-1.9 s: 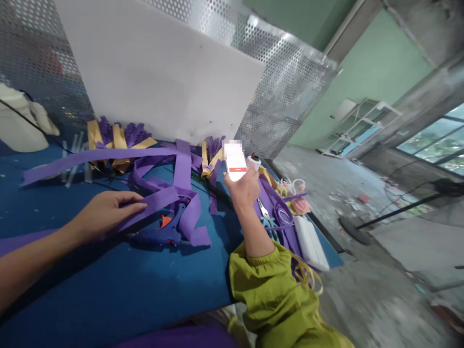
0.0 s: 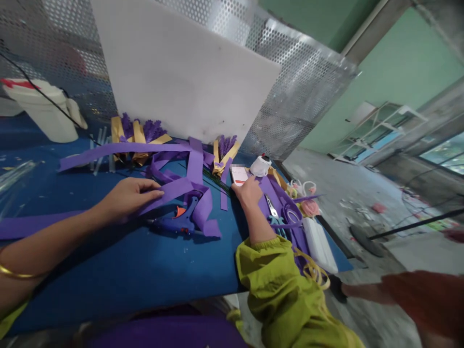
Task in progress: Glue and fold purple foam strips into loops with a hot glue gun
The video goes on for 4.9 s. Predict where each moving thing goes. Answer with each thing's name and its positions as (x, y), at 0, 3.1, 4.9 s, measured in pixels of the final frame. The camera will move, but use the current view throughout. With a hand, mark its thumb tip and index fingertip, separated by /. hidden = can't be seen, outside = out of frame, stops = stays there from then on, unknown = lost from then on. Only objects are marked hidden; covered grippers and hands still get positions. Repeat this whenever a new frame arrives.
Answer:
blue hot glue gun: (174, 223) (222, 164) (221, 171)
right hand: (235, 185)/(249, 181) (211, 164)/(209, 169) (209, 166)/(208, 171)

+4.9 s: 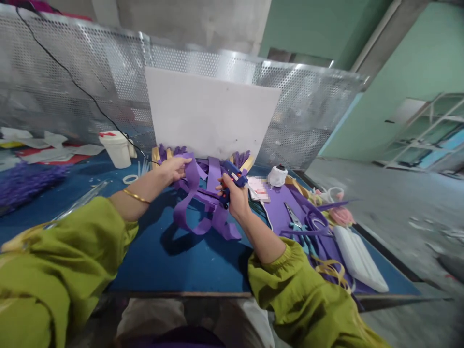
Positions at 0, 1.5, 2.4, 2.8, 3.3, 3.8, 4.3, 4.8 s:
blue hot glue gun: (233, 176) (211, 192) (213, 192) (212, 191) (211, 191) (209, 192) (207, 194) (206, 195)
long purple foam strip: (187, 198) (180, 222) (180, 222) (179, 222) (179, 222) (178, 221) stops
left hand: (197, 160)/(197, 157) (185, 179)/(186, 183) (185, 180)/(187, 183) (185, 179)/(187, 182) (184, 178)/(186, 182) (183, 177)/(184, 179) (181, 175)/(183, 178) (179, 174)/(181, 177)
right hand: (223, 173)/(223, 178) (198, 196)/(204, 207) (196, 197)/(206, 206) (196, 196)/(208, 206) (195, 196)/(208, 208) (194, 198)/(208, 210) (193, 200)/(207, 210) (192, 202)/(209, 212)

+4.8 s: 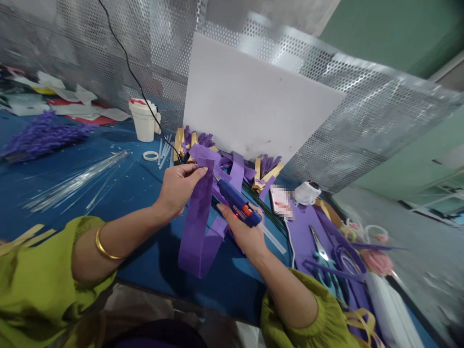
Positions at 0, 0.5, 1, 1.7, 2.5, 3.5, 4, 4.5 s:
blue hot glue gun: (236, 201) (235, 202) (232, 203) (230, 204) (231, 206) (217, 200) (213, 209) hidden
long purple foam strip: (196, 218) (194, 218) (193, 216) (194, 214) (190, 214) (190, 209) (194, 217) (203, 215)
left hand: (211, 168)/(210, 171) (209, 166)/(208, 169) (208, 163)/(207, 165) (206, 160)/(205, 162) (204, 160)/(204, 161) (204, 159)/(204, 159) (215, 172)/(212, 172) (216, 172)/(213, 174)
right hand: (218, 204)/(235, 221) (217, 205)/(233, 221) (216, 207)/(234, 222) (215, 209)/(230, 223) (216, 210)/(230, 223) (234, 206)/(220, 199) (211, 202)/(199, 195) (221, 194)/(217, 193)

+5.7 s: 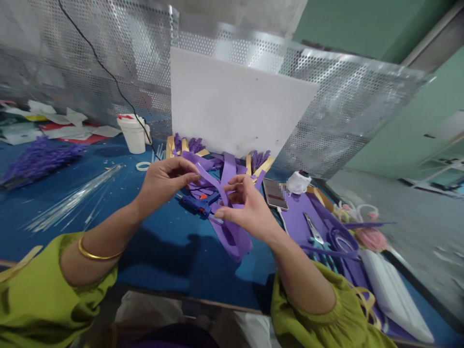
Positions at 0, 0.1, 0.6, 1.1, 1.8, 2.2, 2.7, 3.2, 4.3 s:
long purple foam strip: (216, 188) (216, 188) (227, 165) (213, 183) (211, 187) (210, 188) (210, 188) stops
left hand: (204, 176)/(199, 175) (205, 178)/(200, 176) (180, 150)/(177, 152) (198, 178)/(194, 175) (200, 185)/(198, 183) (201, 187)/(193, 186) (202, 187)/(190, 180) (204, 188)/(202, 178) (201, 183)/(195, 190)
right hand: (212, 211)/(229, 186) (211, 209)/(229, 188) (270, 182)/(268, 167) (222, 213)/(232, 182) (220, 197)/(222, 197) (223, 194)/(227, 200) (224, 195)/(229, 201) stops

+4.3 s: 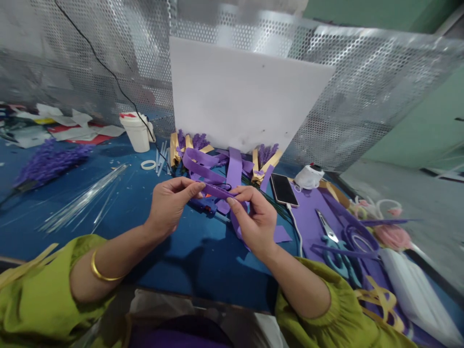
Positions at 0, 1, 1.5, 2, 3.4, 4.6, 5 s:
left hand: (205, 183)/(199, 190) (211, 189)/(208, 189) (213, 189)/(211, 189) (221, 199)/(216, 198) (197, 171)/(205, 181) (197, 172)/(199, 175) (203, 176)/(202, 184)
right hand: (231, 198)/(235, 206) (229, 196)/(232, 206) (226, 197)/(231, 204) (222, 202)/(225, 209) (229, 197)/(233, 205) stops

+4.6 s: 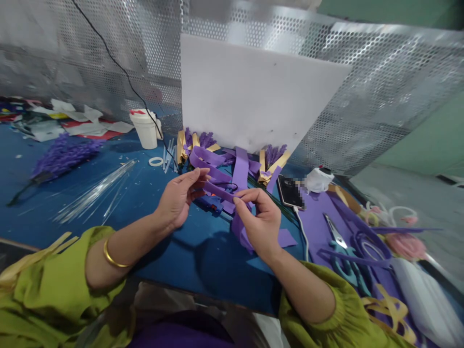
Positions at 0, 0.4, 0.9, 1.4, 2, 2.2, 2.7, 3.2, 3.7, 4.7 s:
long purple foam strip: (219, 191) (219, 191) (222, 191) (223, 191) (224, 198) (226, 200) (225, 200) (225, 201) (225, 194) (220, 190)
left hand: (206, 171)/(207, 174) (212, 175)/(210, 183) (195, 161)/(186, 182) (192, 158)/(188, 180) (212, 178)/(217, 188) (220, 189)/(218, 168) (224, 197)/(220, 201) (224, 199)/(222, 200) (216, 184)/(211, 188) (200, 166)/(194, 178)
right hand: (237, 197)/(241, 207) (237, 198)/(241, 207) (240, 196)/(244, 205) (240, 196)/(244, 205) (237, 201)/(241, 210) (235, 203)/(240, 211) (230, 206)/(232, 210) (230, 205)/(232, 211) (239, 198)/(241, 205) (239, 199)/(242, 206)

